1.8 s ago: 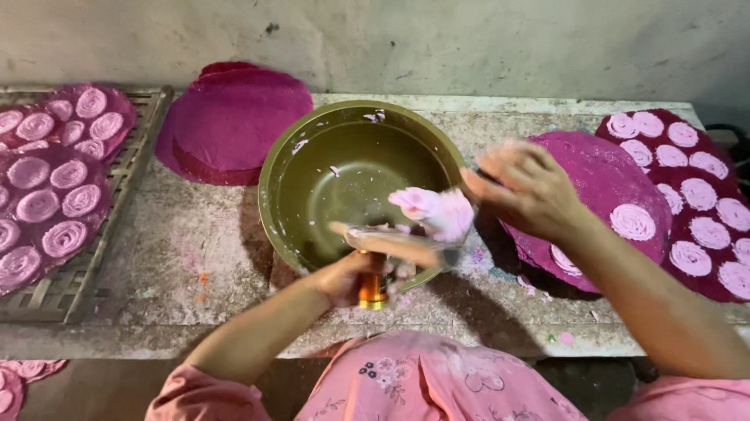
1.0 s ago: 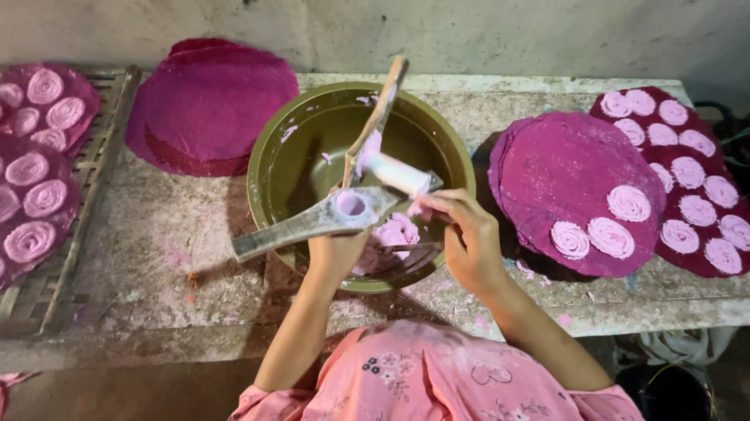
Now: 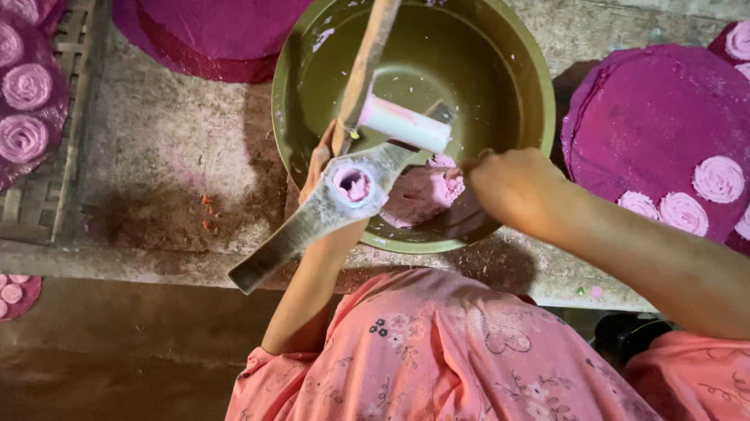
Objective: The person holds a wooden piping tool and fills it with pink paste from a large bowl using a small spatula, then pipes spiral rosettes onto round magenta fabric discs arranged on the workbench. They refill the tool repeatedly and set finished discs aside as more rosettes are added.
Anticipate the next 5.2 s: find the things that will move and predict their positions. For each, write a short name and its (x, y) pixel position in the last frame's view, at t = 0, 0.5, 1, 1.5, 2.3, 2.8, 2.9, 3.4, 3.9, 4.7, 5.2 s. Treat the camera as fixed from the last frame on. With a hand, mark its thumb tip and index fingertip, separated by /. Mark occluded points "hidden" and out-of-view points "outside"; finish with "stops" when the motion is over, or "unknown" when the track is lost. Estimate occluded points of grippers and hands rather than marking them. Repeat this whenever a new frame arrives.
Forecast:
wooden piping press with orange nozzle: (357, 166) (368, 169) (388, 172) (393, 157) (352, 124) (387, 147) (396, 148) (385, 142) (353, 106) (350, 79) (527, 186)
small metal spatula: (448, 171) (440, 213) (509, 212) (478, 189) (496, 168) (492, 169) (449, 170) (500, 161) (489, 136) (431, 164) (437, 182)
left hand: (382, 168)/(342, 123) (386, 175)/(367, 146) (395, 185)/(389, 149) (396, 180)/(399, 139) (374, 149)/(369, 129) (391, 173)/(385, 120) (403, 175)/(404, 129) (388, 165)/(388, 130) (376, 133)/(375, 117) (349, 72)/(337, 70) (464, 229)/(484, 196)
right hand: (490, 190)/(494, 188) (469, 239)/(476, 240) (540, 226)/(532, 230) (539, 220)/(525, 202) (550, 194)/(527, 172) (559, 196)/(528, 164) (492, 193)/(472, 170) (574, 188)/(550, 164) (522, 163)/(524, 141) (452, 187)/(446, 176) (684, 193)/(641, 67)

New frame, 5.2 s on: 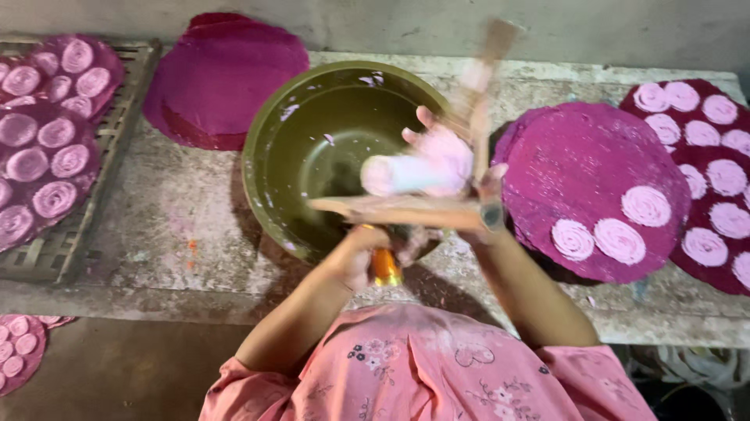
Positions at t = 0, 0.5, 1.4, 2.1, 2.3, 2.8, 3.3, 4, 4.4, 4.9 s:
wooden piping press with orange nozzle: (422, 199) (532, 286) (624, 191) (584, 171) (598, 175) (597, 179) (574, 177) (594, 156) (594, 141) (716, 162)
small metal spatula: (381, 217) (390, 233) stops
left hand: (394, 247)/(409, 219) (531, 307)/(540, 282) (538, 122)/(569, 111) (494, 102)/(515, 102) (506, 113)/(530, 109) (506, 114)/(528, 112) (480, 109)/(503, 110) (528, 134)/(540, 132) (517, 176)/(518, 158) (503, 197)/(514, 195)
right hand: (490, 176)/(462, 103) (603, 324)/(619, 285) (692, 206)/(642, 244) (631, 190)/(616, 230) (659, 192)/(641, 235) (656, 196)/(647, 242) (625, 195)/(621, 238) (656, 176)/(638, 204) (641, 167)/(612, 187) outside/(679, 195)

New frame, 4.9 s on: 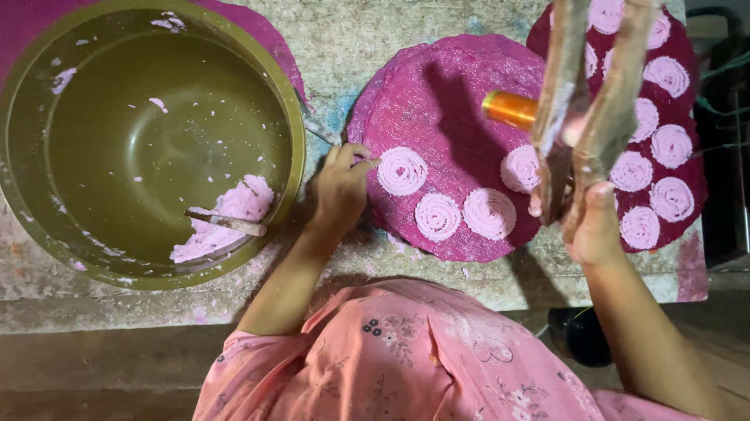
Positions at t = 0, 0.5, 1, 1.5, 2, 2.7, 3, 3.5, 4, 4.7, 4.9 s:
wooden piping press with orange nozzle: (579, 126) (605, 145) (495, 179) (482, 141) (513, 137) (504, 109) (502, 144) (473, 124) (535, 117) (562, 114) (573, 138)
left hand: (363, 167)/(377, 163) (356, 179)/(374, 155) (374, 71)/(465, 66) (396, 66)/(416, 77) (401, 52)/(430, 62) (392, 10)/(430, 25) (396, 51)/(433, 65) (367, 27)/(402, 40) (445, 17)/(486, 32) (458, 128)/(470, 112) (454, 131)/(459, 125)
right hand: (611, 188)/(545, 164) (633, 212)/(571, 174) (547, 202)/(517, 236) (530, 162)/(528, 200) (568, 157)/(571, 206) (560, 132)/(555, 174) (566, 167)/(560, 211) (525, 149)/(517, 186) (587, 150)/(581, 191) (598, 161)/(566, 184) (606, 194)/(558, 199)

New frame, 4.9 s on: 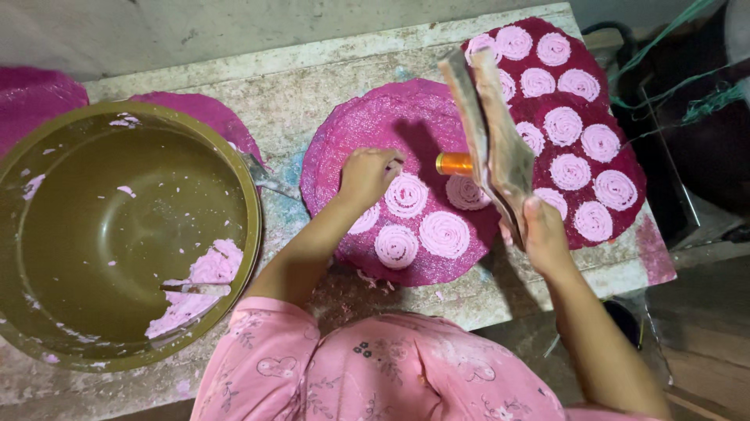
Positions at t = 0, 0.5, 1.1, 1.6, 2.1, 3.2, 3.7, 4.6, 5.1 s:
wooden piping press with orange nozzle: (498, 154) (577, 217) (299, 407) (123, 407) (123, 268) (15, 270) (27, 289) (69, 292) (86, 269)
small metal spatula: (196, 288) (196, 288) (196, 288) (196, 288) (196, 288) (205, 273) (235, 254) (123, 284) (128, 280)
left hand: (399, 167)/(402, 160) (387, 177)/(404, 164) (341, 362)/(357, 325) (103, 335)/(127, 308) (151, 283)/(176, 262) (47, 275)/(1, 258) (57, 292)/(24, 277) (88, 301)/(54, 274) (71, 273)/(79, 257)
right hand: (537, 198)/(503, 210) (598, 277)/(543, 259) outside/(405, 362) outside (155, 253)/(95, 236) (205, 277)/(196, 265) (245, 272)/(255, 263) (101, 303)/(126, 278) (116, 305)/(112, 289)

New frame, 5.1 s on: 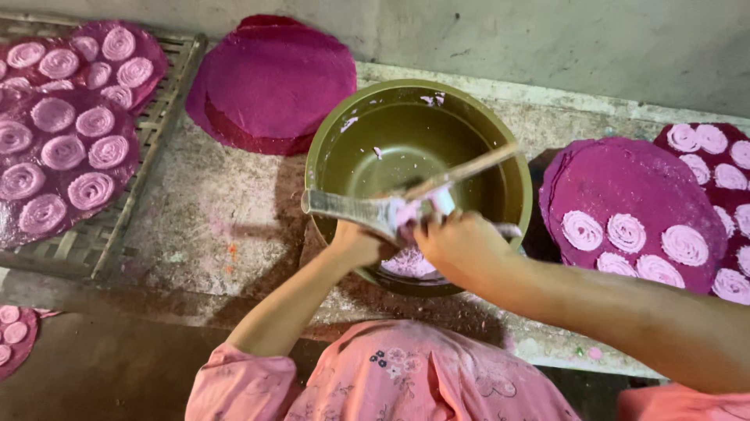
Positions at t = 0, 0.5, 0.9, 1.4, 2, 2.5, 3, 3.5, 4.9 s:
wooden piping press with orange nozzle: (401, 206) (381, 170) (390, 165) (407, 204) (407, 202) (380, 158) (401, 174) (480, 293) (741, 258)
small metal spatula: (451, 225) (423, 215) (431, 215) (437, 220) (433, 216) (422, 207) (411, 216) (401, 223) (401, 223)
round magenta fabric disc with a few rosettes: (633, 216) (633, 216) (633, 216) (633, 216) (633, 216) (633, 216) (633, 216) (633, 216) (594, 223)
left hand: (390, 205)/(397, 195) (381, 185)/(377, 161) (392, 186)/(368, 139) (414, 220)/(417, 175) (406, 219)/(403, 174) (389, 178)/(350, 120) (398, 210)/(401, 196) (468, 301)/(477, 268) (548, 240)/(522, 223)
right hand: (446, 241)/(441, 227) (440, 241)/(432, 214) (446, 237)/(441, 219) (461, 238)/(451, 221) (452, 230)/(446, 221) (436, 225)/(438, 211) (465, 225)/(463, 171) (556, 320)/(586, 299) outside/(703, 277)

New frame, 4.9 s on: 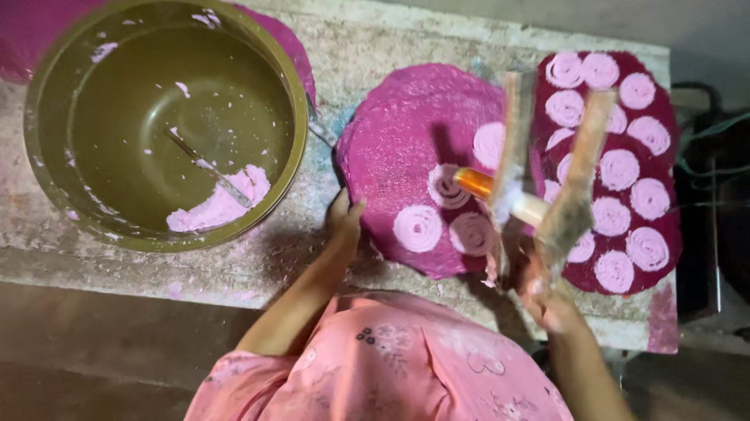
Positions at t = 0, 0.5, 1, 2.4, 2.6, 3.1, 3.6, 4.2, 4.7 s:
wooden piping press with orange nozzle: (537, 210) (444, 225) (424, 170) (409, 149) (417, 172) (395, 154) (456, 187) (501, 178) (272, 190)
left hand: (364, 188)/(348, 169) (331, 122)/(398, 87) (334, 92)/(355, 75) (309, 57)/(332, 56) (313, 78)/(337, 75) (295, 59)/(320, 59) (356, 74)/(390, 75) (399, 28)/(460, 50) (184, 126)/(195, 100)
right hand: (533, 285)/(512, 231) (511, 246)/(471, 254) (495, 202)/(478, 238) (474, 180)/(470, 222) (482, 197)/(474, 241) (455, 184)/(454, 227) (530, 220)/(503, 252) (569, 226)/(536, 258) (438, 230)/(430, 216)

